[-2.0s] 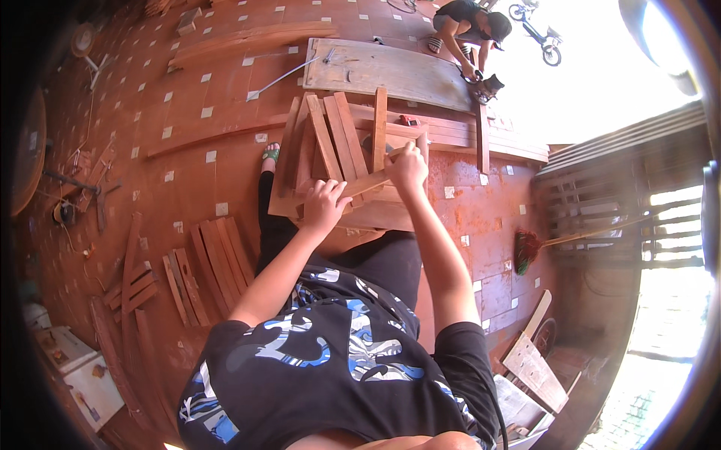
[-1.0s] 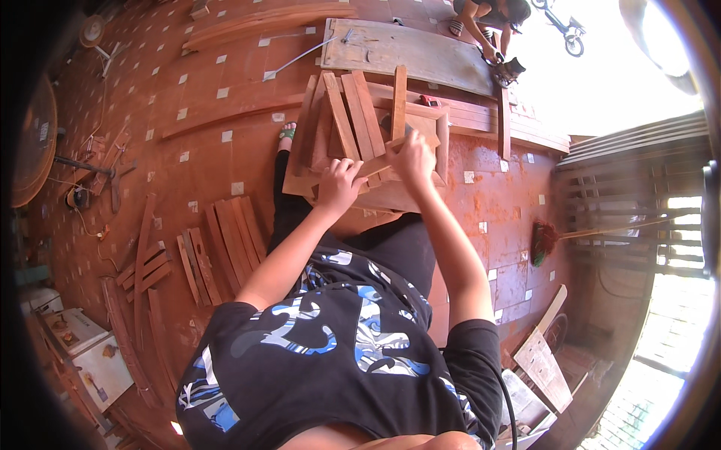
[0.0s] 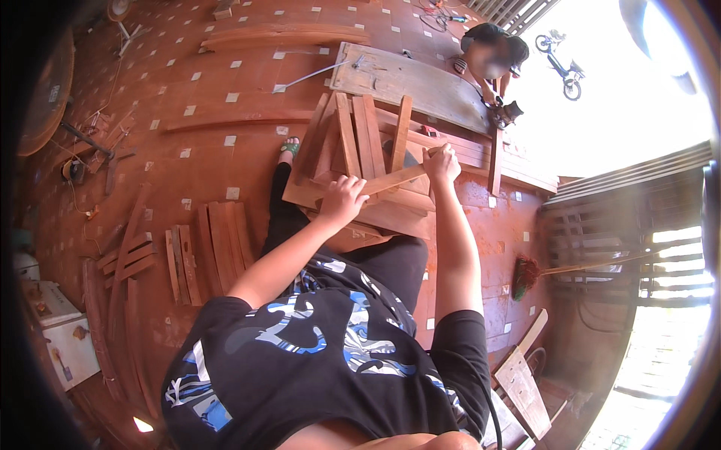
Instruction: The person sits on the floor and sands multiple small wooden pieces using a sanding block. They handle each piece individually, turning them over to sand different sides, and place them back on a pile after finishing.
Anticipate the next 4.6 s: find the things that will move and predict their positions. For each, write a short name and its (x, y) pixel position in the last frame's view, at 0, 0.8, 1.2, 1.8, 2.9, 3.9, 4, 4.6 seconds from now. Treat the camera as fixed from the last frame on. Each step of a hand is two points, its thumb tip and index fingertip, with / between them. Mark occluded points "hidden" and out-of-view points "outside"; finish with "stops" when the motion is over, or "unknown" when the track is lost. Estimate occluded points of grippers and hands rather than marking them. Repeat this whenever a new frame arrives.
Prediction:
wooden slat: (388, 181) (348, 192) (373, 187) (376, 185) (380, 179) (372, 184) (373, 183) (379, 181)
cylindrical sanding block: (435, 155) (366, 180) (425, 160) (421, 163) (349, 192) (387, 168) (391, 167) (400, 156)
left hand: (367, 198)/(364, 182) (349, 204)/(334, 194) (356, 203)/(343, 193) (355, 202)/(341, 193) (344, 198)/(336, 194) (358, 200)/(345, 188) (358, 198)/(346, 187) (165, 27)/(184, 35)
right hand: (423, 150)/(445, 151) (356, 182)/(376, 173) (420, 158)/(436, 154) (410, 159)/(430, 157) (336, 189)/(358, 184) (377, 168)/(394, 163) (379, 168)/(397, 162) (386, 157)/(405, 149)

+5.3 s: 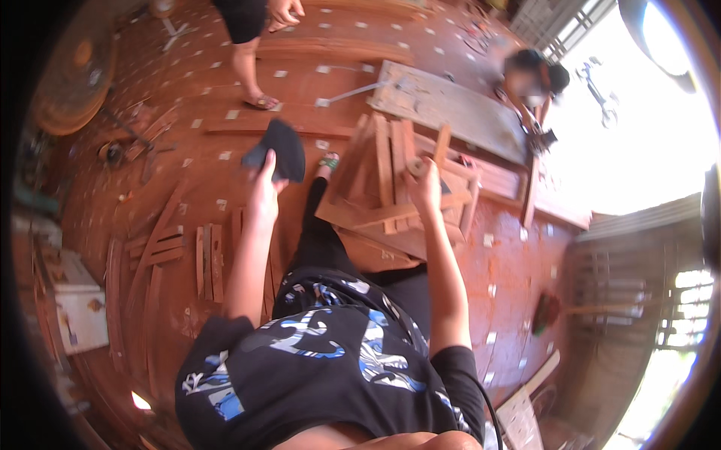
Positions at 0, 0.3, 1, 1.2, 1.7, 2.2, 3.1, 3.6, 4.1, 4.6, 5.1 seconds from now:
black face mask: (277, 151) (332, 227) (364, 238) (368, 240) (373, 241) (379, 236) (392, 234) (386, 230) (410, 236) (403, 247) (404, 236)
left hand: (270, 150)/(271, 148) (325, 224)/(323, 227) (373, 250)/(359, 250) (377, 257)/(361, 253) (368, 242)/(367, 234) (372, 246)/(375, 249) (377, 222)/(379, 229) (385, 218)/(392, 233) (345, 192)/(360, 195) (369, 231)/(362, 228) (351, 209)/(339, 220)
right hand: (404, 171)/(424, 159) (400, 173)/(426, 158) (372, 238)/(366, 229) (379, 239)/(363, 243) (374, 259)/(375, 229) (385, 248)/(385, 226) (404, 249)/(407, 224) (385, 246)/(411, 226) (452, 243)/(448, 246) (484, 254)/(475, 248) (472, 260)/(469, 255)

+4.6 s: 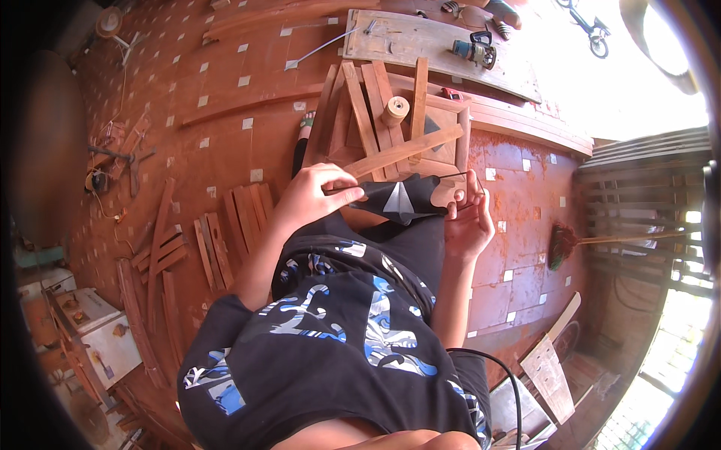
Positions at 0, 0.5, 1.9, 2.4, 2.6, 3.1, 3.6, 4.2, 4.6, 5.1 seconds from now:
cylindrical sanding block: (395, 110) (395, 110) (395, 110) (395, 110) (395, 110) (408, 107) (405, 101) (409, 145) (375, 160) (448, 130)
left hand: (357, 188)/(349, 185) (333, 167)/(322, 181) outside unknown
right hand: (490, 198)/(479, 192) (477, 206)/(472, 201) outside unknown

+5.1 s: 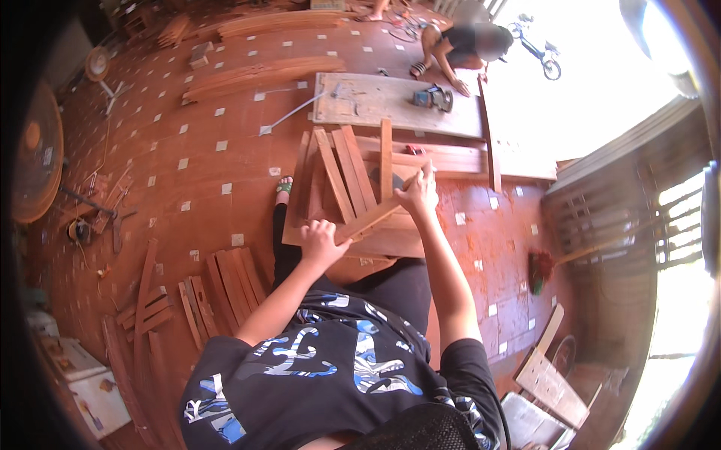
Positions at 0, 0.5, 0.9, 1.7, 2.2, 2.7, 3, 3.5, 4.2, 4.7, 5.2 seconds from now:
cylindrical sanding block: (412, 183) (391, 197) (389, 196) (389, 205) (364, 212) (364, 216) (391, 197) (360, 212) (402, 193) (390, 199) (353, 218)
left hand: (347, 241)/(334, 230) (365, 242)/(338, 234) (347, 248)/(332, 236) (352, 251)/(332, 235) (351, 252)/(331, 235) (338, 247)/(331, 234) stops
right hand: (403, 189)/(421, 173) (379, 197)/(395, 192) (379, 201)/(393, 186) (380, 205)/(394, 198) (360, 212)/(373, 206) (353, 224)/(367, 201) (383, 207)/(396, 187) (358, 223)/(363, 201) (394, 200)/(406, 180) (388, 211)/(397, 189) (357, 230)/(362, 205)

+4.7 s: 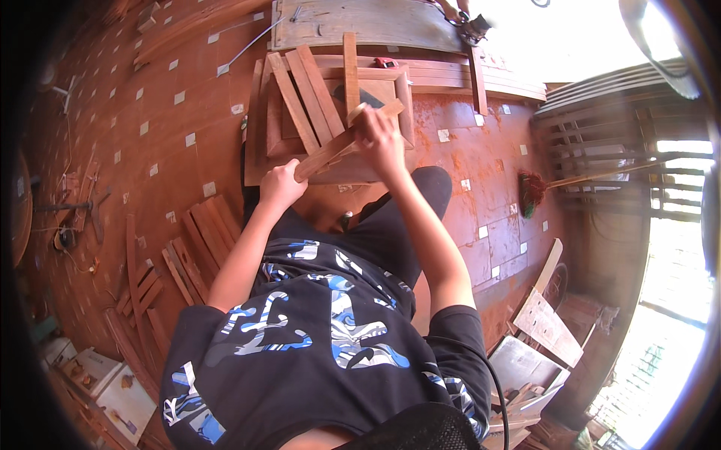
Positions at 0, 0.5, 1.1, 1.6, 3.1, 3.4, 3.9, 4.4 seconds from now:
wooden slat: (341, 144) (354, 135) (353, 137) (346, 143) (337, 139) (331, 146) (333, 140) (329, 138)
cylindrical sanding block: (362, 119) (321, 144) (316, 148) (386, 102) (329, 136) (358, 118) (353, 116) (289, 163)
left hand: (305, 178)/(297, 171) (303, 177)/(298, 172) (304, 177)/(299, 172) (306, 176)/(301, 170) (286, 169)/(291, 170) (289, 165)/(290, 180) (280, 159)/(288, 175) (277, 162)/(285, 171)
right hand: (361, 133)/(369, 107) (326, 158)/(328, 129) (324, 162)/(325, 133) (374, 115)/(389, 93) (328, 154)/(338, 125) (343, 137)/(363, 110) (345, 135)/(361, 110) (294, 181)/(298, 152)

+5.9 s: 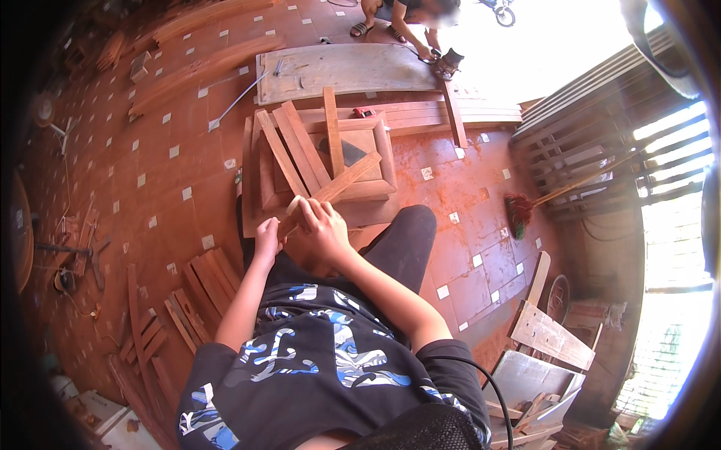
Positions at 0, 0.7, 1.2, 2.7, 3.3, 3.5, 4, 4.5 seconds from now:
cylindrical sanding block: (300, 209) (332, 185) (370, 153) (338, 169) (294, 210) (340, 167) (300, 201) (365, 152)
right hand: (306, 221)/(310, 193) (327, 201)/(335, 177) (363, 164)/(374, 142) (335, 183)/(339, 161) (301, 220)/(298, 194) (339, 176)/(344, 154) (299, 217)/(302, 188) (355, 161)/(368, 139)

